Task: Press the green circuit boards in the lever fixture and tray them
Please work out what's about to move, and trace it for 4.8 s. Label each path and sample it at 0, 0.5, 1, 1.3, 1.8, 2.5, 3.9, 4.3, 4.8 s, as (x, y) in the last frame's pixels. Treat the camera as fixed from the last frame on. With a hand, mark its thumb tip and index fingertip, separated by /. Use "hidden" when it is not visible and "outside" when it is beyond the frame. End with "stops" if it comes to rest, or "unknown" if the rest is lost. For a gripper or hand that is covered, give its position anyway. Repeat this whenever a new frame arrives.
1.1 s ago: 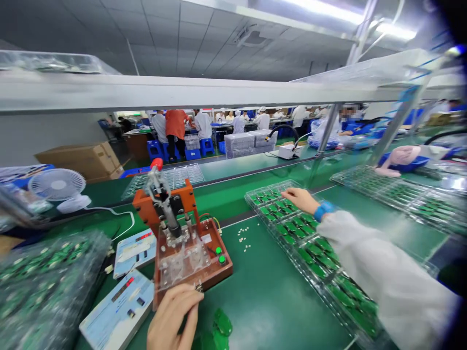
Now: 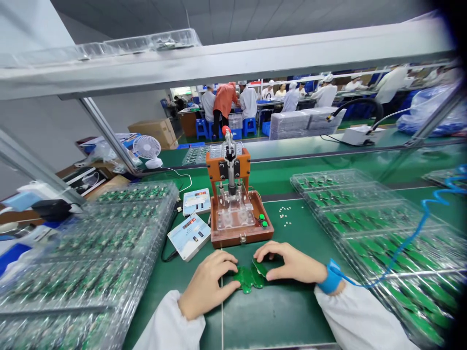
red-handled fixture lever: (226, 131) (226, 131) (226, 131) (226, 131) (226, 131) (226, 131) (227, 132) (225, 135) (228, 169)
green oval circuit board: (260, 268) (243, 216) stops
green oval circuit board: (239, 277) (238, 277) (228, 236) (227, 219) stops
left hand: (237, 280)/(237, 274) (238, 291)/(239, 278) (227, 245)/(229, 239) (227, 222)/(228, 218) (227, 222)/(228, 219) (227, 222)/(228, 221) (255, 253)/(261, 250) stops
right hand: (262, 277)/(257, 260) (244, 222)/(242, 217) (244, 222)/(242, 219) (245, 222)/(242, 219) (244, 222)/(241, 220) (244, 222)/(241, 221) (230, 114)/(229, 124) (229, 127)/(214, 115) (238, 184)/(221, 172)

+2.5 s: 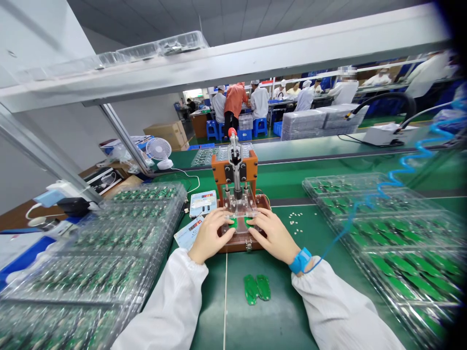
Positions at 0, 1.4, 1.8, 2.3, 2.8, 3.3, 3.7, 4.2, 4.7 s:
red-handled fixture lever: (232, 133) (233, 134) (226, 138) (230, 175) (235, 177) stops
left hand: (232, 227)/(234, 225) (261, 262)/(267, 259) (261, 262)/(267, 259) (262, 261)/(268, 260) (263, 262)/(268, 260) (207, 223)/(208, 206) (207, 242)/(208, 208) (200, 243)/(202, 208) (201, 247)/(202, 209)
right hand: (250, 228)/(247, 226) (236, 116)/(235, 126) (231, 130)/(215, 117) (241, 190)/(222, 177) (239, 204)/(230, 185) stops

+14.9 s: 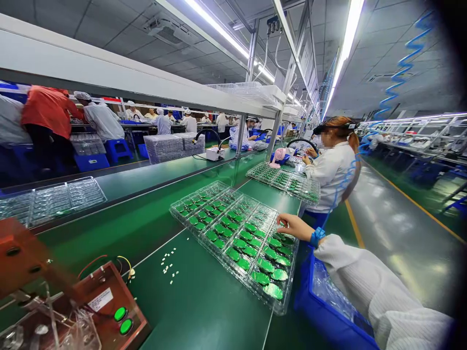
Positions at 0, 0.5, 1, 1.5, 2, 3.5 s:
right hand: (272, 226)/(279, 225) outside outside outside outside outside

